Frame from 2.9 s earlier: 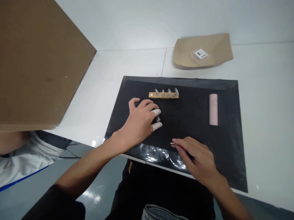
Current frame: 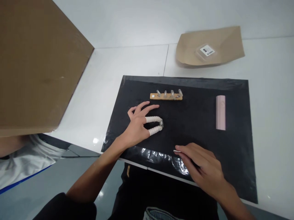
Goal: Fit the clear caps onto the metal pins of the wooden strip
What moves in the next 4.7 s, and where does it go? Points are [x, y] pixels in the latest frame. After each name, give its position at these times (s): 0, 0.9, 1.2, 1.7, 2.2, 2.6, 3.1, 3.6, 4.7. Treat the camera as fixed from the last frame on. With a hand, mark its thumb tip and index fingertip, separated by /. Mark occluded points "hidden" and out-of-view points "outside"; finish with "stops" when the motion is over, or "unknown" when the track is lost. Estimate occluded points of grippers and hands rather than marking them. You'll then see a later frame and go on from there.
clear plastic cap: [162, 123] [162, 124] [163, 124] [157, 116] [154, 95] stops
left hand: [160, 126]/[160, 123] [161, 125]/[163, 123] [161, 125]/[163, 124] [155, 117]/[156, 116] [152, 98]/[152, 97] [152, 98]/[151, 97] [153, 102]/[152, 91] [155, 102]/[154, 90] [155, 98]/[153, 93]

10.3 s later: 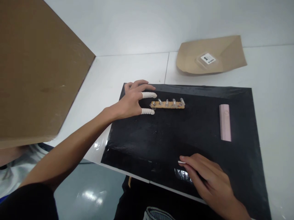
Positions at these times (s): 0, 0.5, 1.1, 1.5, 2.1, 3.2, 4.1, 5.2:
clear plastic cap: [153, 107] [152, 108] [147, 108] [146, 110] [145, 110] [145, 111] [145, 110] [143, 110]
left hand: [154, 113]/[156, 98] [155, 110]/[147, 104] [146, 110]/[145, 112] [139, 117]/[144, 108] [130, 109]/[132, 112] [136, 108]/[138, 110] [144, 115]/[143, 111] [141, 114]/[143, 109]

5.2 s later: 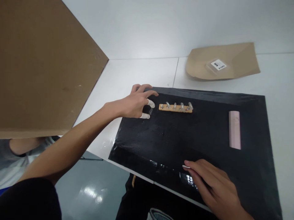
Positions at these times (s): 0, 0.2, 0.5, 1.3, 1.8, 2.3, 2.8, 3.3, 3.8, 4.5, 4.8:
clear plastic cap: [151, 111] [151, 112] [151, 111] [151, 110] [154, 106] [155, 100] [156, 99] [152, 99] [161, 105] stops
left hand: [149, 115]/[151, 111] [149, 114]/[149, 112] [150, 115]/[150, 111] [150, 114]/[150, 108] [148, 113]/[152, 108] [150, 110]/[151, 103] [148, 98]/[158, 99] [151, 98]/[152, 101] [154, 109]/[158, 109] [161, 118]/[160, 100] [158, 113]/[162, 98]

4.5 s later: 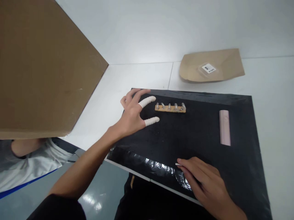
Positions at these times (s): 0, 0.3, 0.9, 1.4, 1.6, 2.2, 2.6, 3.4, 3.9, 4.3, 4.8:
left hand: [157, 118]/[156, 101] [155, 113]/[158, 100] [157, 112]/[159, 102] [154, 112]/[161, 102] [154, 110]/[162, 103] [156, 111]/[160, 104] [156, 113]/[158, 104] [157, 113]/[157, 104] [157, 116]/[162, 102] [158, 114]/[161, 104] [158, 114]/[160, 105]

